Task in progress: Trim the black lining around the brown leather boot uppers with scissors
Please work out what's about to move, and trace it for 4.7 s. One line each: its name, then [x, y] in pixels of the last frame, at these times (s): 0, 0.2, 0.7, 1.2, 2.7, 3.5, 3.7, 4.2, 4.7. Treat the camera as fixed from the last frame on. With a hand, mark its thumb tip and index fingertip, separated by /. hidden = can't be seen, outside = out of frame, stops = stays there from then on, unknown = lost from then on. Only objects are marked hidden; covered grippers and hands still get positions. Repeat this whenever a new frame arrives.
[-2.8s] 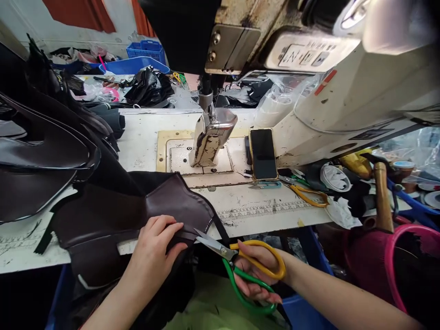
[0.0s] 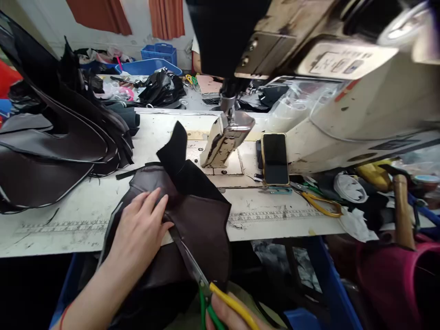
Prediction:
scissors with yellow and green handles: [208, 291] [205, 295] [201, 289] [201, 285] hidden [193, 264] [188, 260] [183, 257] [177, 255]
brown leather boot upper with black lining: [172, 215] [167, 213] [158, 218] [157, 217] [154, 216] [150, 211] [149, 210] [151, 209] [144, 210]
left hand: [173, 221]/[168, 206] [192, 254]/[174, 266] [166, 253]/[168, 262] [167, 258]/[168, 270] [146, 263]/[144, 278] [155, 263]/[154, 277] [156, 265]/[156, 278] [155, 267]/[156, 280] [132, 258]/[127, 276]
right hand: [214, 294]/outside [208, 292]/outside [207, 280]/outside [203, 274]/outside unknown

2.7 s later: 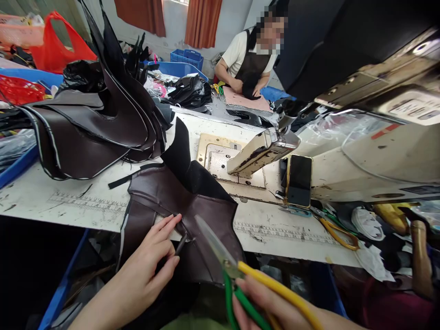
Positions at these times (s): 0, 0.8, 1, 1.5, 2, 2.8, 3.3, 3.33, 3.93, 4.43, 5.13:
scissors with yellow and green handles: hidden [219, 266] [214, 262] [211, 257] [207, 254] [202, 257] [199, 257] [199, 257] [201, 259] [198, 255] [200, 251]
brown leather boot upper with black lining: [182, 211] [178, 205] [177, 204] [179, 203] [178, 203] [177, 207] stops
left hand: [173, 255]/[169, 270] [182, 258]/[178, 272] [183, 259]/[180, 273] [181, 261]/[180, 275] [165, 247]/[161, 264] [164, 227]/[168, 226] [164, 227]/[168, 228] [164, 226]/[167, 228] [162, 227]/[165, 228] [163, 230]/[167, 230] [165, 230]/[171, 229]

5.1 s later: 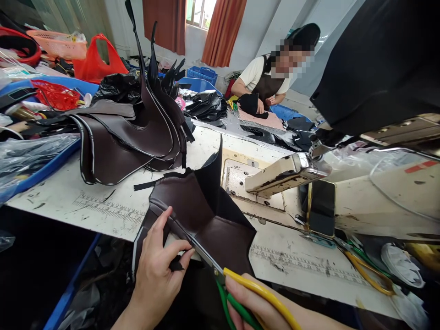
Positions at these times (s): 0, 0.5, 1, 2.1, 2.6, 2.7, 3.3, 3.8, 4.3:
scissors with yellow and green handles: [221, 276] [219, 273] [216, 268] [205, 260] [198, 259] [198, 256] [192, 246] [197, 250] [192, 247]
brown leather boot upper with black lining: [198, 225] [198, 223] [199, 224] [197, 221] [198, 221] [198, 221] [197, 217] [203, 216] [203, 220]
left hand: [185, 247]/[191, 246] [184, 248]/[190, 248] [182, 249]/[188, 251] [177, 255]/[182, 258] [173, 258]/[175, 268] [173, 259]/[174, 269] [171, 237]/[167, 231] [158, 232]/[167, 227] [159, 234]/[170, 232]
right hand: [223, 273]/outside [220, 266]/[236, 329] [220, 256]/[226, 317] [206, 246]/[214, 302] [202, 247]/[201, 303] [200, 245]/[199, 298] [195, 237]/[198, 285] [199, 241]/[205, 292] [193, 236]/[191, 282]

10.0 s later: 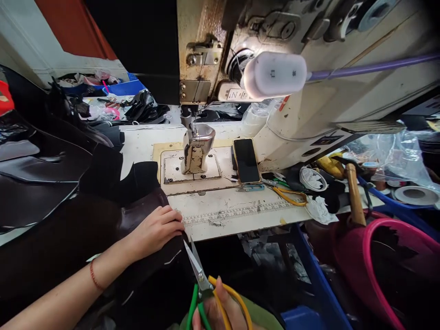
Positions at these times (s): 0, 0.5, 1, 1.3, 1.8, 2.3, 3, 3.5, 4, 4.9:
scissors with yellow and green handles: [204, 286] [199, 284] [202, 284] [201, 282] [201, 279] [201, 275] [196, 268] [193, 279] [189, 264] [201, 228]
brown leather boot upper with black lining: [122, 227] [119, 229] [121, 228] [122, 225] [124, 228] [122, 228] [121, 230] [124, 234] [124, 243] [122, 243]
left hand: [179, 228]/[185, 229] [182, 226]/[182, 230] [186, 240]/[181, 248] [181, 239]/[182, 246] [182, 253]/[183, 264] [177, 242]/[174, 249] [174, 251]/[173, 263] [173, 233]/[174, 243] [180, 238]/[181, 247] [167, 262]/[169, 262]
right hand: [221, 271]/outside [214, 272]/outside [212, 272]/[185, 322] [211, 272]/[195, 323] [211, 267]/[200, 322] [210, 267]/[205, 318] [203, 256]/[198, 310] [198, 271]/[188, 311] [199, 255]/[178, 300] [208, 219]/[194, 251]

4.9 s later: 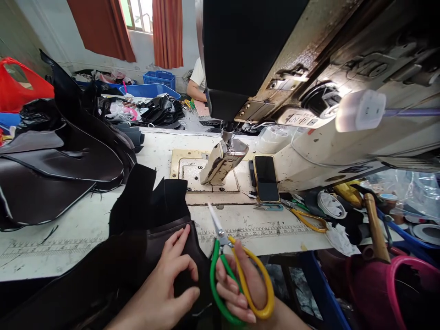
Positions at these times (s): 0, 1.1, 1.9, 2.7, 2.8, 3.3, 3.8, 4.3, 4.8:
scissors with yellow and green handles: [226, 247] [221, 214] [209, 215] [189, 229] [190, 230] [211, 233] [223, 226] [225, 227] [219, 226]
brown leather boot upper with black lining: [141, 255] [154, 255] [152, 257] [146, 267] [143, 271] [139, 278] [151, 275] stops
left hand: [188, 282]/[191, 283] [184, 218]/[185, 224] [186, 220]/[185, 222] [173, 213]/[171, 215] [161, 223]/[161, 221] [157, 244]/[157, 246] [169, 228]/[170, 234] [167, 230]/[167, 238] [167, 229]/[166, 237]
right hand: [233, 237]/[220, 273] [232, 215]/[232, 209] [217, 219]/[217, 211] [202, 229]/[199, 223] [202, 229]/[198, 224] [224, 235]/[222, 231] [239, 227]/[236, 224] [242, 225]/[238, 223] [232, 222]/[229, 220]

